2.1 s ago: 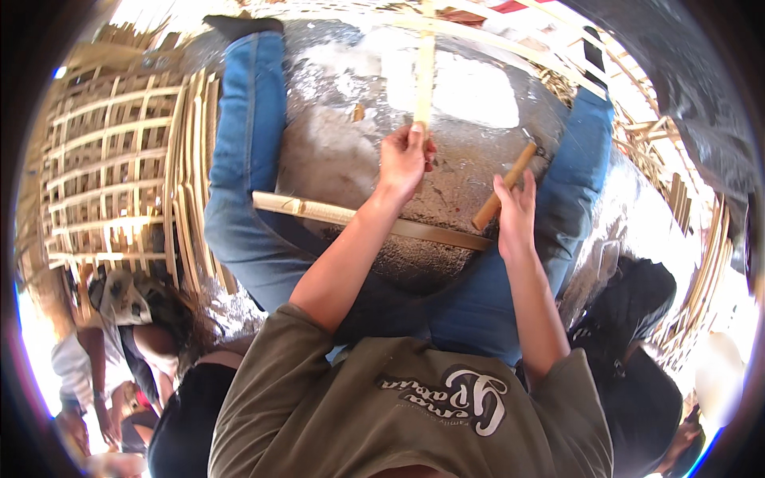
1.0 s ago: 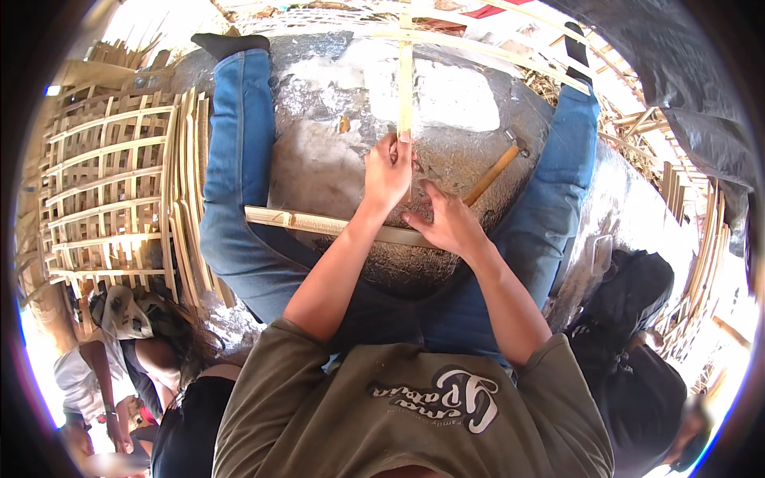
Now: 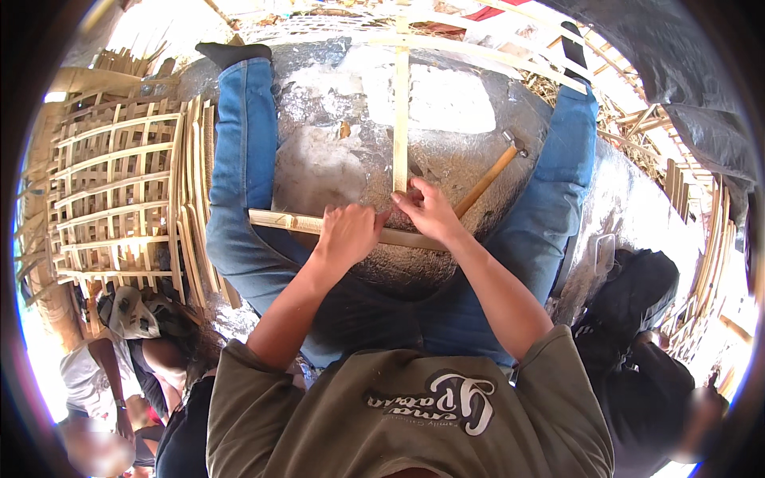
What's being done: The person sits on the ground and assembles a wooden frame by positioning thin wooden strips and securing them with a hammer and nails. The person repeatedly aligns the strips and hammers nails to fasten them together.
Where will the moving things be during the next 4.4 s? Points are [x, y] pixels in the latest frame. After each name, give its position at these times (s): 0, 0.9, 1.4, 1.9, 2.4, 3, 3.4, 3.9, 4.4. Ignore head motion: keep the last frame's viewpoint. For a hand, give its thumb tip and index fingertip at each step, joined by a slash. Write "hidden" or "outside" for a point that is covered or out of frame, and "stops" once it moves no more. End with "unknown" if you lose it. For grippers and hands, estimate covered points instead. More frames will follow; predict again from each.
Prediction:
long bamboo strip: [353, 232] [347, 238] [346, 241] [343, 244] [222, 288] [380, 148] [430, 94] [435, 101] [441, 99]
left hand: [382, 214]/[363, 225] [384, 240]/[363, 237] [378, 244]/[357, 242] [394, 242]/[369, 244] [219, 269]/[199, 276] [348, 167]/[316, 151] [408, 147]/[379, 150] [404, 149]/[384, 142] [394, 152]/[387, 146]
right hand: [396, 197]/[400, 195] [390, 199]/[403, 199] [389, 200]/[401, 199] [395, 188]/[401, 187] [395, 187]/[403, 187] [385, 195]/[392, 189] [384, 211]/[399, 210] [389, 223]/[397, 212] [549, 88]/[541, 89]

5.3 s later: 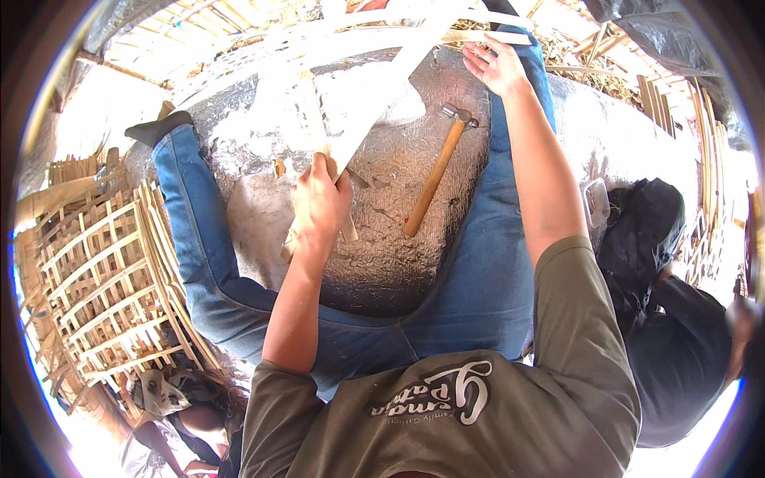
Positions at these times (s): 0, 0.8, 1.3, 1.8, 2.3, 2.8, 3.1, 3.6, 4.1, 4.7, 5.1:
long bamboo strip: [371, 110] [372, 138] [381, 121] [414, 63] [420, 63] [418, 70] [420, 71] [421, 70] [418, 69] [410, 71] [408, 72]
left hand: [337, 171]/[327, 169] [335, 173]/[321, 160] [354, 173]/[357, 150] [360, 177]/[365, 149] [362, 178]/[364, 149] [363, 177]/[363, 151] [364, 172]/[361, 149] [367, 151]/[365, 129] [372, 130]/[365, 103] [366, 126]/[363, 81] [340, 114]/[303, 92]
right hand: [484, 36]/[479, 39] [442, 90]/[438, 39] [438, 104]/[415, 82] [472, 76]/[459, 54] [475, 74]/[459, 55] [474, 78]/[462, 59] [477, 79]/[464, 57] [478, 76]/[464, 55] stops

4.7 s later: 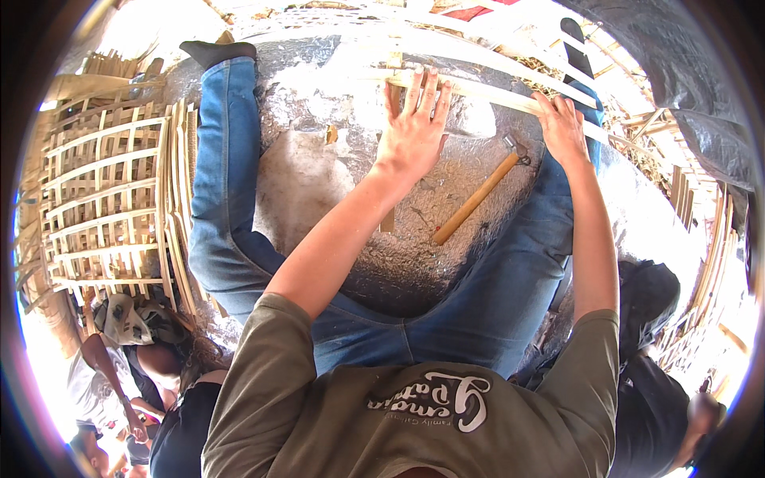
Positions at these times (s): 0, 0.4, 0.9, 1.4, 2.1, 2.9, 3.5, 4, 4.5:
left hand: [432, 126]/[446, 84] [418, 106]/[392, 72] [391, 87]/[354, 64] [385, 86]/[368, 64] [375, 69]/[335, 73] [380, 65]/[353, 70] [382, 75]/[359, 75] [380, 72]/[363, 78] [385, 70]/[368, 80]
right hand: [543, 116]/[536, 92] [546, 115]/[538, 94] [545, 116]/[538, 97] [546, 119]/[537, 94] [546, 114]/[536, 95] [545, 116]/[543, 89] [538, 125]/[540, 92] [538, 124]/[547, 85] [473, 182]/[499, 163]

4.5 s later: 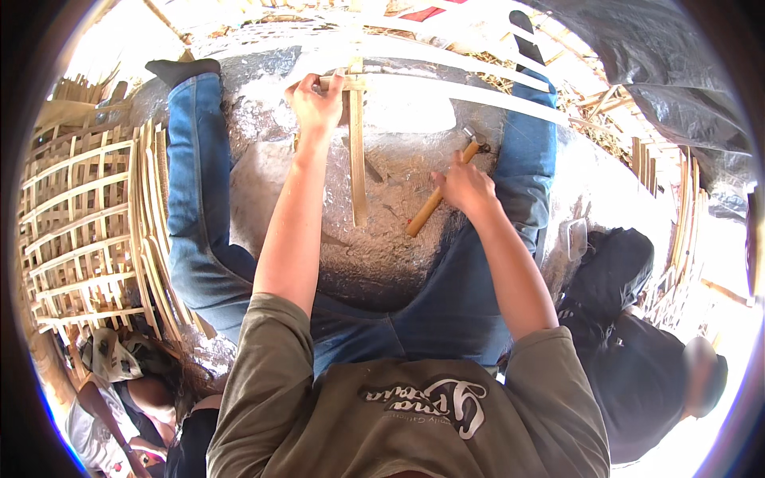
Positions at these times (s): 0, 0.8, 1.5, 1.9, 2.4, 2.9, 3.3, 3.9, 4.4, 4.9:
wooden-handled hammer: [443, 188] [457, 206] [451, 165] [427, 151] [421, 141] [393, 129] [398, 126] [388, 120] [393, 118] [412, 89]
long bamboo strip: [448, 90] [444, 88] stops
right hand: [436, 174]/[458, 154] [452, 186]/[470, 178] [441, 162]/[448, 138] [415, 146]/[423, 123] [413, 138]/[421, 111] [392, 141]/[397, 105] [394, 136]/[403, 99] [393, 145]/[400, 102] [398, 140]/[399, 103] [416, 118]/[420, 81]

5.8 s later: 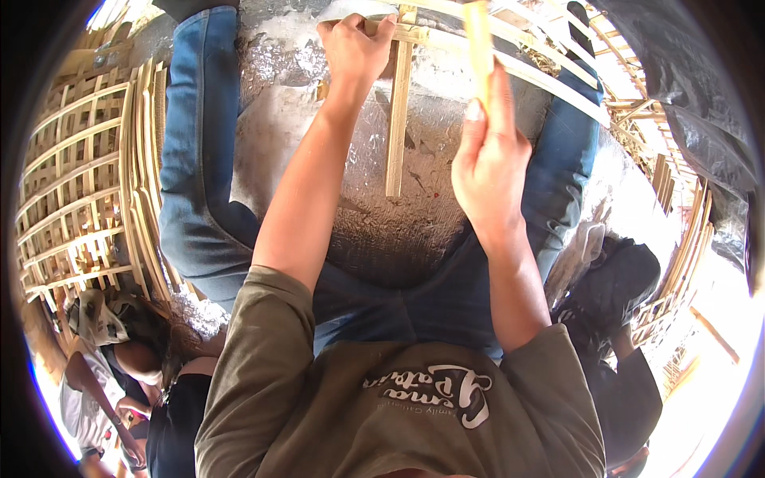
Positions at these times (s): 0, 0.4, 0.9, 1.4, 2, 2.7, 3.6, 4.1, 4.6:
wooden-handled hammer: [482, 66] [464, 70] [469, 44] [450, 51] stops
left hand: [394, 26]/[371, 42] [388, 22]/[366, 33] [395, 22]/[365, 37] [387, 23]/[344, 21] outside/[339, 12] outside/[346, 12] [414, 85]/[423, 29] [409, 80]/[432, 33] [426, 92]/[436, 34]
right hand: [471, 103]/[501, 55] [456, 100]/[475, 59] [465, 61]/[474, 38] [452, 69]/[461, 44] [449, 68]/[456, 50] [447, 67]/[458, 50] [449, 64]/[463, 39] stops

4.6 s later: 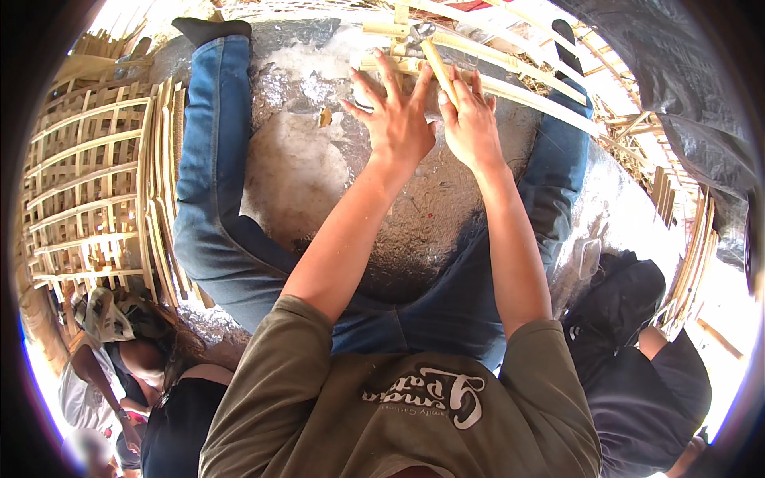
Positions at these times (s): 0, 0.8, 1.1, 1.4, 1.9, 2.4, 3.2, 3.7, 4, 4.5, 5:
wooden-handled hammer: [443, 79] [451, 107] [437, 107] [431, 102] [439, 98] [461, 90] [439, 103] [438, 95] [460, 87] [435, 100] [438, 91]
left hand: [421, 121]/[428, 66] [438, 123]/[430, 67] [434, 119]/[426, 64] [431, 116]/[426, 64] [433, 113]/[427, 64] [427, 107]/[426, 66] [432, 109]/[424, 68] [432, 113]/[428, 70] [435, 110]/[426, 63] [430, 109]/[421, 65] [428, 108]/[421, 66]
right hand: [440, 96]/[456, 68] [448, 128]/[452, 118] [437, 128]/[442, 115] [438, 124]/[442, 116] [442, 121]/[446, 121] [444, 118]/[449, 111] [442, 127]/[448, 119] [439, 122]/[448, 118] [439, 115]/[450, 114] [441, 120]/[447, 116] [448, 125]/[461, 117]

